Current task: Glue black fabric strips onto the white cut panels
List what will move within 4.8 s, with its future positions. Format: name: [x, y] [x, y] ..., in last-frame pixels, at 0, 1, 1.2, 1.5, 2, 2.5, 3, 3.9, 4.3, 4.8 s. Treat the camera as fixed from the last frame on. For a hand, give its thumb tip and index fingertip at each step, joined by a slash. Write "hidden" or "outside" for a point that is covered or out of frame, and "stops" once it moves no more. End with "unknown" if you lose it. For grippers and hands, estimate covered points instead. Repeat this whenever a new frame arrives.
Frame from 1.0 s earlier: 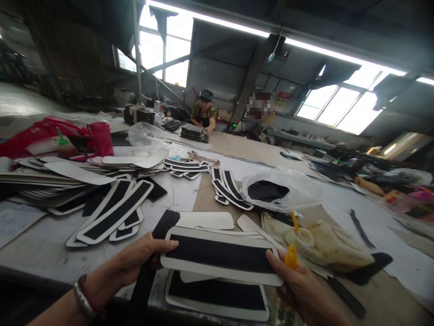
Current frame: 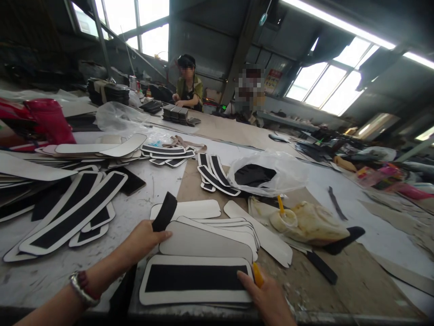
yellow-handled glue brush: [258, 276] [199, 197] [217, 184] [217, 191] [210, 204] [211, 207] [212, 206] [214, 202] [216, 199] [212, 203]
bunch of black fabric strips: [161, 222] [160, 214] [140, 218] [128, 215] [141, 216] [142, 218] [143, 218] [147, 214] [147, 212] [148, 211]
black fabric strip: hidden [174, 197] [180, 201] [176, 202] [181, 210] [183, 211] stops
left hand: [173, 234]/[168, 237] [174, 215]/[174, 217] [161, 213]/[159, 217] [151, 205]/[144, 208] [157, 211]/[155, 211] stops
right hand: [241, 271]/[240, 272] [181, 201]/[190, 208] [200, 188]/[208, 197] [205, 194]/[211, 202] [208, 204]/[211, 206] [209, 206]/[213, 208] [210, 207]/[211, 206] stops

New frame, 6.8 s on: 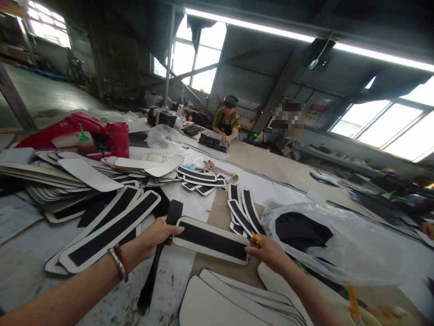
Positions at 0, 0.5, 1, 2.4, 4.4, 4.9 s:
yellow-handled glue brush: [258, 240] [282, 247] [324, 320] outside outside outside
bunch of black fabric strips: [167, 231] [150, 238] [132, 287] outside hidden outside
white cut panel: [212, 241] [212, 237] [216, 282] outside hidden [182, 232]
black fabric strip: [212, 241] [210, 233] [213, 265] outside hidden [182, 232]
left hand: [187, 227]/[180, 227] [175, 229]/[171, 225] [163, 285]/[163, 270] outside unknown
right hand: [248, 248]/[251, 246] [257, 244]/[255, 242] [293, 305]/[287, 301] outside outside outside

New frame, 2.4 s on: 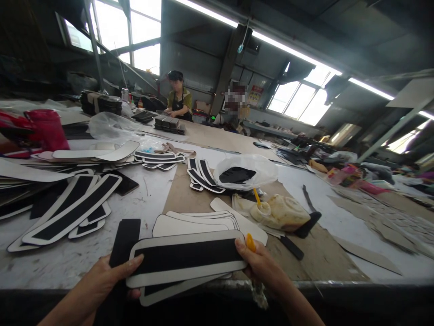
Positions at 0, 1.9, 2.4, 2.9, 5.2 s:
yellow-handled glue brush: [252, 246] [270, 233] [241, 257] hidden [215, 257]
bunch of black fabric strips: [122, 261] hidden [137, 265] hidden [122, 247]
white panel with black strip: [184, 287] [184, 287] [193, 281] hidden [164, 194]
white panel with black strip: [167, 249] [167, 249] [167, 249] hidden [147, 186]
white cut panel: [187, 256] hidden [150, 200] stops
black fabric strip: [187, 255] hidden [150, 200] stops
white cut panel: [190, 229] [190, 229] [190, 229] [190, 229] [183, 255]
right hand: [235, 238]/[238, 254] [262, 230]/[265, 237] [226, 255]/[229, 265] unknown

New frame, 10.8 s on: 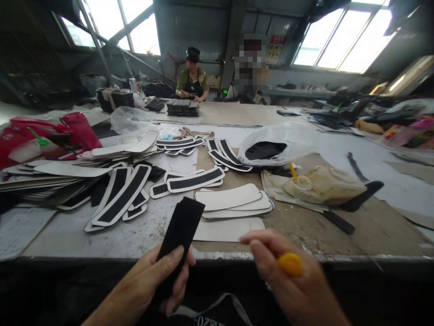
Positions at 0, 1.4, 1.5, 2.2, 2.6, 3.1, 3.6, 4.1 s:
yellow-handled glue brush: [290, 265] [287, 240] [275, 239] [203, 229] [217, 237] [264, 246] [263, 238] [262, 238]
bunch of black fabric strips: [176, 244] [177, 222] [173, 223] [170, 226] [176, 224] [177, 225] [179, 224] [181, 223]
white cut panel: [227, 229] [226, 231] [221, 234] [223, 251] [220, 246] [220, 241] stops
black fabric strip: hidden [256, 244] [251, 242] [210, 246] [210, 244] [218, 241] stops
left hand: [186, 242]/[194, 261] [190, 224]/[181, 233] [187, 228]/[178, 236] [181, 231]/[175, 245] [187, 230]/[178, 239] [191, 230]/[181, 241] stops
right hand: [254, 252]/[246, 250] [261, 232]/[272, 246] [250, 235]/[257, 247] [200, 237]/[205, 242] [215, 247]/[221, 248] [254, 246]/[258, 251] [254, 240]/[259, 250] [253, 240]/[259, 248]

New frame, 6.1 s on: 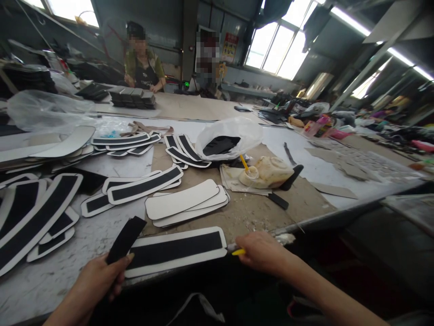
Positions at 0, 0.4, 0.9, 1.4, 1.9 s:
yellow-handled glue brush: [241, 252] [247, 251] [265, 246] [264, 230] [285, 263]
left hand: [137, 251]/[123, 271] [136, 251]/[123, 270] [136, 253]/[122, 273] [134, 255]/[118, 280] [135, 252]/[120, 273]
right hand: [244, 254]/[240, 252] [244, 253]/[245, 255] [248, 243]/[252, 256] [250, 233]/[256, 236] [271, 258]/[267, 262]

